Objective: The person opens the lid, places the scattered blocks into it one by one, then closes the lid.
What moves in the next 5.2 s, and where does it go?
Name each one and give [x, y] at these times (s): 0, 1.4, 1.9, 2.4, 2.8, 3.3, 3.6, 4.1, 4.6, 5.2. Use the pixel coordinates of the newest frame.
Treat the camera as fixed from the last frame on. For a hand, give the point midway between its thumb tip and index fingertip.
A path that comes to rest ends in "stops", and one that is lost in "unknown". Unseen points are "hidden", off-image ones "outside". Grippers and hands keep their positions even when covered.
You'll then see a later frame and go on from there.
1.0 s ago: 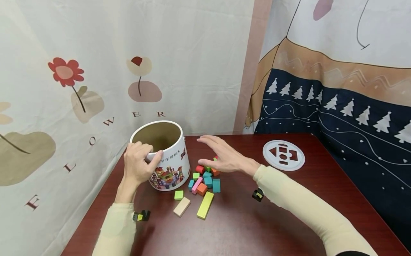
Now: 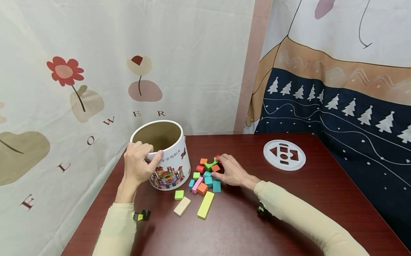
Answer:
orange cube block: [216, 169] [218, 169] [218, 151] [214, 130] [198, 123] [178, 122] [168, 127] [164, 131] hidden hidden
right hand: [208, 168] [210, 169] [210, 150] [206, 130] [191, 122] [170, 121] [160, 125] [155, 129] [150, 128] [157, 128]

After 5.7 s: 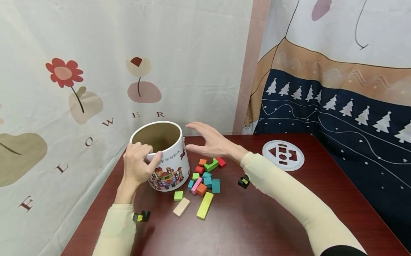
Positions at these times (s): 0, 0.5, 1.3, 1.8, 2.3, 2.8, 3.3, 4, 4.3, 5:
red rectangular block: [221, 161] [221, 161] [221, 161] [220, 160] [220, 160] [224, 152] [224, 141] [200, 125] [186, 123] [163, 129]
right hand: [181, 138] [200, 151] [212, 163] [213, 163] [217, 162] [220, 154] [219, 144] [195, 128] [181, 126] [159, 130]

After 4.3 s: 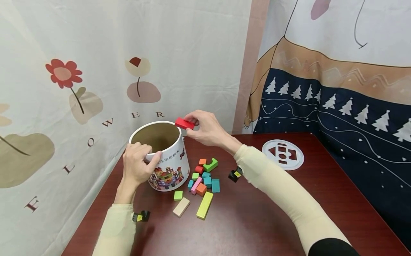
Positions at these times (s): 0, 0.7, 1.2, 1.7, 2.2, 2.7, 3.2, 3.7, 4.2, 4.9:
red rectangular block: [184, 124] [163, 130] hidden hidden hidden hidden hidden hidden hidden hidden
right hand: [180, 126] [159, 130] [155, 131] [153, 130] [156, 131] [169, 136] [190, 147] [202, 160] [204, 166] unknown

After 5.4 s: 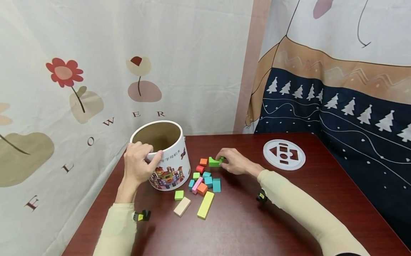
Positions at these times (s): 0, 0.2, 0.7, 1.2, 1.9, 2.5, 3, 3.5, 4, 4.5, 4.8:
green arch block: [215, 162] [217, 159] [212, 145] [187, 129] [164, 129] hidden hidden hidden hidden hidden hidden
right hand: [212, 163] [214, 161] [210, 148] [185, 131] [162, 129] [155, 129] [151, 127] [156, 131] [174, 142] [193, 162] [197, 176]

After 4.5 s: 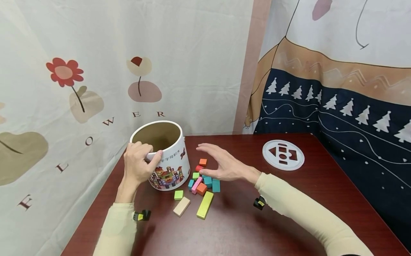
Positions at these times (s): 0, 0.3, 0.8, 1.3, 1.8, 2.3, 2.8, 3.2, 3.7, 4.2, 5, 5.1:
teal cube block: [207, 181] [207, 181] [207, 181] [208, 181] [208, 180] [208, 162] [205, 139] [192, 131] [170, 127] [164, 133] hidden hidden
right hand: [193, 162] [197, 175] [200, 183] [200, 184] [201, 181] [200, 162] [197, 140] [184, 130] [162, 126] [157, 128] [151, 129] [151, 129]

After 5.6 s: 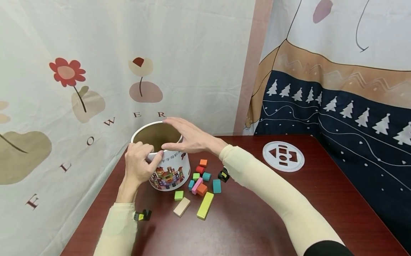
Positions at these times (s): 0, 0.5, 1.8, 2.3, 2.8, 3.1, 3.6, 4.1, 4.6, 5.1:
long yellow block: [205, 206] [205, 206] [205, 206] [205, 209] [205, 209] [206, 209] [207, 206] [205, 179] [200, 153] [182, 135]
right hand: [158, 134] [172, 145] [196, 207] [200, 207] [201, 210] [202, 210] [203, 207] [200, 183] [193, 156] [177, 136]

